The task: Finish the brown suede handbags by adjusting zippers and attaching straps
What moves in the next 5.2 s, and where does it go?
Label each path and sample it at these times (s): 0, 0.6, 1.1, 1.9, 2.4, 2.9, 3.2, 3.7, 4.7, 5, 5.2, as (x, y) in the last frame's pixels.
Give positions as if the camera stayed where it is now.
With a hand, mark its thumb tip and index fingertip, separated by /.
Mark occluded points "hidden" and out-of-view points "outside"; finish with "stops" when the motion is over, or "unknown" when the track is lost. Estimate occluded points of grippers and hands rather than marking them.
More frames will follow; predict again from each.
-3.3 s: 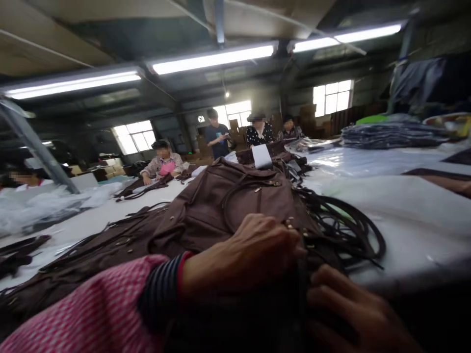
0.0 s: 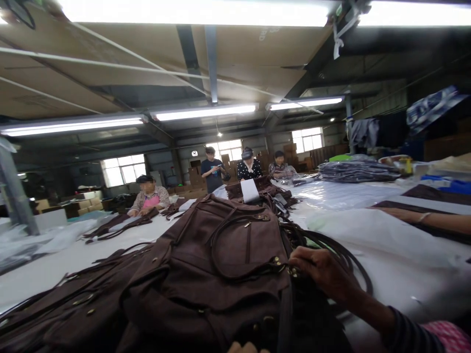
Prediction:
brown suede handbag: (221, 260) (223, 269) (224, 272) (209, 184) (223, 229) (232, 260) (234, 263) (244, 256) (249, 255) (248, 258) (237, 259)
right hand: (291, 259)/(298, 270) (307, 298)/(323, 316) (309, 282)/(296, 261) (264, 172)/(265, 178) unknown

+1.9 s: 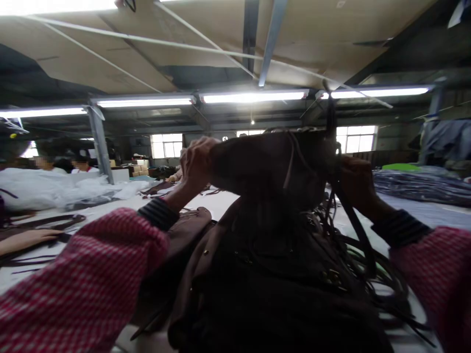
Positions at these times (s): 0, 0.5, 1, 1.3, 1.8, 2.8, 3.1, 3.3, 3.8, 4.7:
brown suede handbag: (269, 165) (266, 211) (264, 241) (264, 245) (280, 241) (286, 241) (283, 243) (273, 241) (268, 236) (258, 236)

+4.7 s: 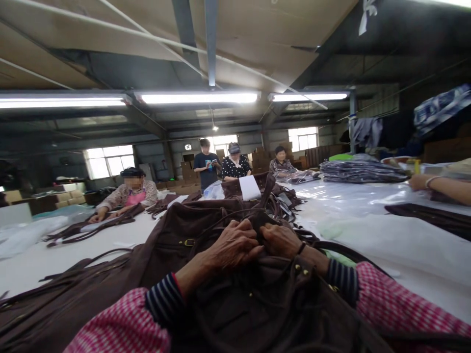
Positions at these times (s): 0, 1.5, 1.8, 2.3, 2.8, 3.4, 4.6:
brown suede handbag: (221, 284) (227, 296) (235, 294) (244, 288) (247, 296) (242, 306) (231, 273)
left hand: (265, 251)/(254, 255) (270, 257)/(272, 253) (273, 254)/(273, 256) (281, 231)/(279, 233) (280, 255)/(279, 254) (272, 249)/(270, 250) (270, 249)/(272, 255)
right hand: (265, 239)/(263, 237) (271, 247)/(273, 253) (281, 237)/(279, 228) (292, 211)/(287, 200) (273, 235)/(269, 236) (310, 255)/(310, 284) (345, 253)/(342, 259)

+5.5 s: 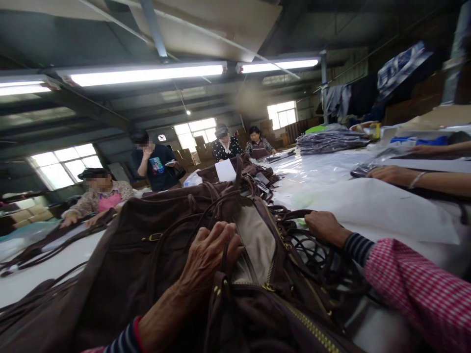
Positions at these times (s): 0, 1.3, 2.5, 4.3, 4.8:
brown suede handbag: (180, 277) (183, 297) (191, 301) (193, 254) (190, 299)
small light green tag: (301, 224) (242, 231) (240, 231) hidden hidden
left hand: (238, 243)/(236, 245) (225, 242)/(227, 243) (232, 246)/(233, 243) (226, 234)/(233, 234) (226, 237)/(215, 247)
right hand: (309, 222)/(310, 225) (242, 224)/(243, 227) (243, 225)/(250, 229) unknown

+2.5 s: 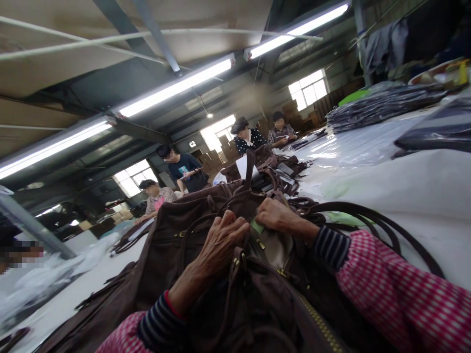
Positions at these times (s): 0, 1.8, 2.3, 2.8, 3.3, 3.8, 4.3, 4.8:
brown suede handbag: (213, 289) (213, 248) (214, 288) (222, 283) (213, 284) (223, 285) (219, 286) (214, 287)
left hand: (249, 242)/(250, 239) (240, 231)/(248, 231) (239, 234)/(231, 243) (240, 239)/(234, 243) (233, 224)/(224, 234) (244, 224)/(231, 233) (238, 244)/(244, 243) (252, 244)/(244, 252)

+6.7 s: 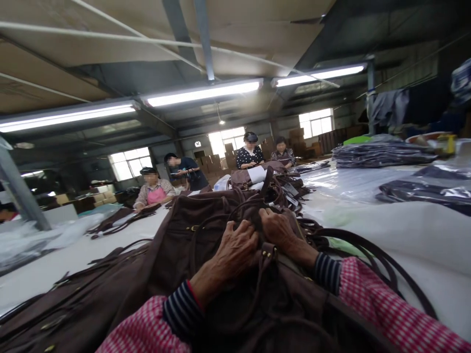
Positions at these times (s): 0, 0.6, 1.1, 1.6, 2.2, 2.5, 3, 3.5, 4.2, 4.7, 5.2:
brown suede handbag: (224, 282) (228, 266) (229, 251) (230, 266) (226, 257) (224, 254) (226, 253) (226, 256) (226, 262) (227, 267) (237, 276)
left hand: (260, 246)/(258, 243) (260, 220)/(260, 219) (262, 218)/(261, 219) (263, 215)/(263, 218) (261, 216)/(258, 218) (262, 217)/(259, 219) (261, 216)/(257, 218) (262, 216)/(258, 218) stops
right hand: (267, 219)/(263, 220) (267, 218)/(262, 218) (265, 213)/(263, 211) (274, 216)/(270, 219) (263, 266)/(262, 275) (320, 235)/(313, 223) (369, 265)/(349, 246) (363, 251)/(353, 256) (353, 254)/(349, 258) (371, 276)/(367, 281) (370, 271)/(366, 267)

